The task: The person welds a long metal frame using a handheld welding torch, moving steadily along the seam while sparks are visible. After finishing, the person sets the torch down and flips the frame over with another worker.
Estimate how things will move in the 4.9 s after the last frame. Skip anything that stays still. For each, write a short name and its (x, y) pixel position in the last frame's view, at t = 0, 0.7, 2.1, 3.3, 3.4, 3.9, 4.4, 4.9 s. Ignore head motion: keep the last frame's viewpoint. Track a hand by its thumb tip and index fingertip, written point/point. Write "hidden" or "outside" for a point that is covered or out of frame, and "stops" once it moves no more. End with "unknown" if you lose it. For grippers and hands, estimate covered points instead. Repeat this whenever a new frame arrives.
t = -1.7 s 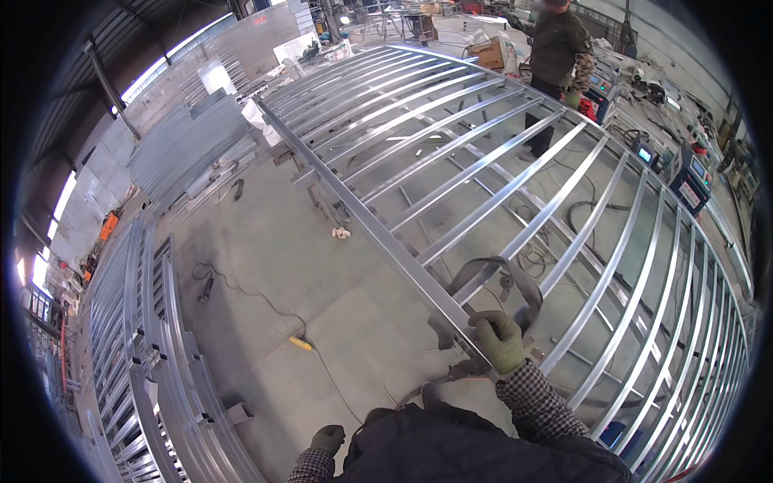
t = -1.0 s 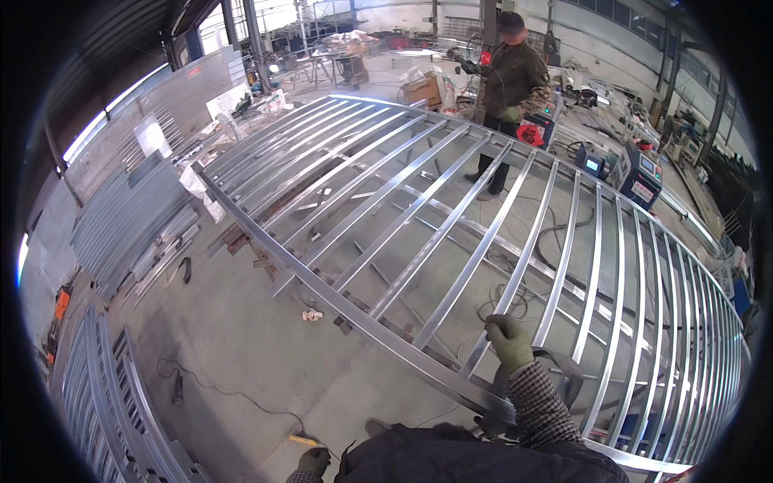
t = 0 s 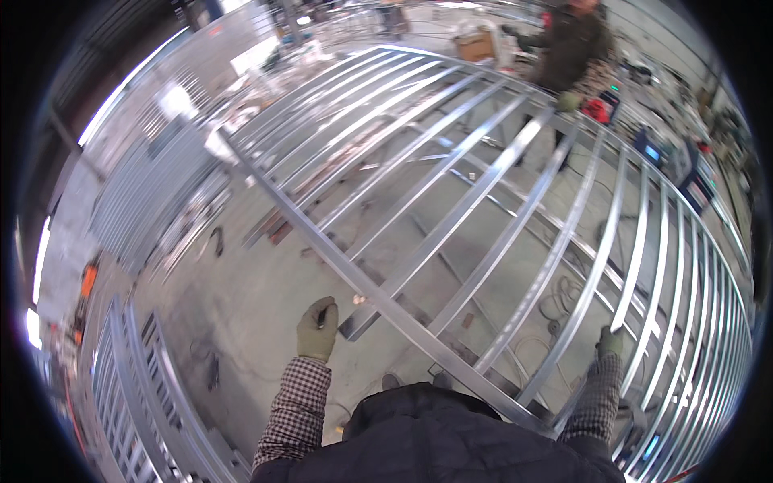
long silver metal railing frame: (513, 223) (543, 204) (519, 193) (503, 178) (504, 171) (509, 160) (517, 156) (518, 162)
left hand: (333, 308)/(331, 302) (373, 247)/(364, 230) (373, 250)/(363, 236) stops
right hand: (606, 327)/(616, 324) (600, 335)/(613, 336) (604, 332)/(614, 336) (449, 254)/(449, 247) (448, 253)/(449, 247) (452, 241)/(456, 233) (456, 231)/(460, 223) (462, 226)/(466, 220)

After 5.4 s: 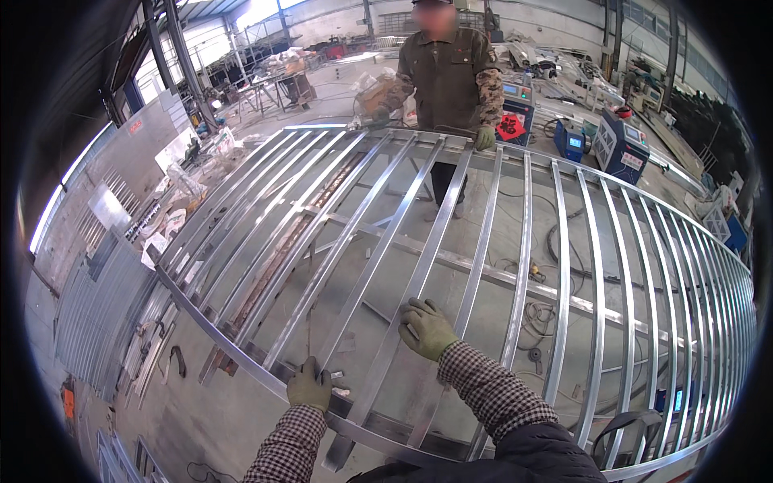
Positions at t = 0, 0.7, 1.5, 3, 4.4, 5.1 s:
long silver metal railing frame: (447, 248) (447, 247) (441, 249) (438, 255) (438, 263) (433, 268)
right hand: (404, 329)/(406, 322) (403, 329)/(404, 322) (407, 328)/(401, 313) (412, 322)/(410, 312) (410, 342)/(416, 336) (416, 338)/(420, 333)

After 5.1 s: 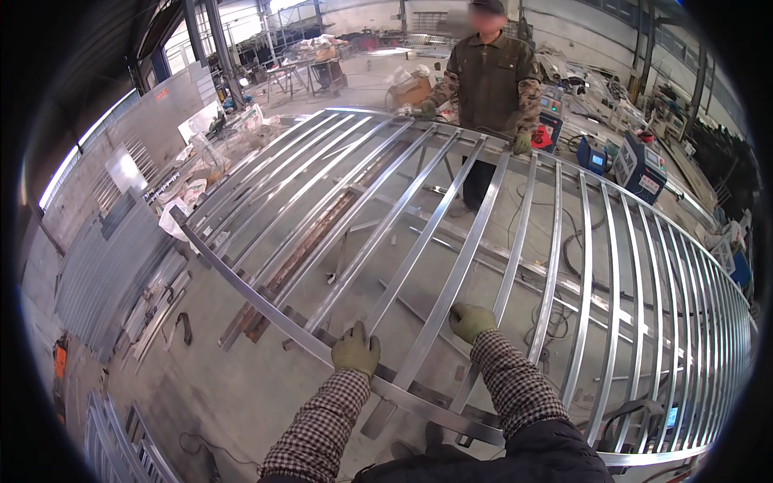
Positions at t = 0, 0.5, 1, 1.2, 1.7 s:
right hand: (453, 316)/(456, 312) (449, 316)/(453, 311) (447, 316)/(451, 311) (448, 316)/(451, 312) (454, 306)/(458, 292)

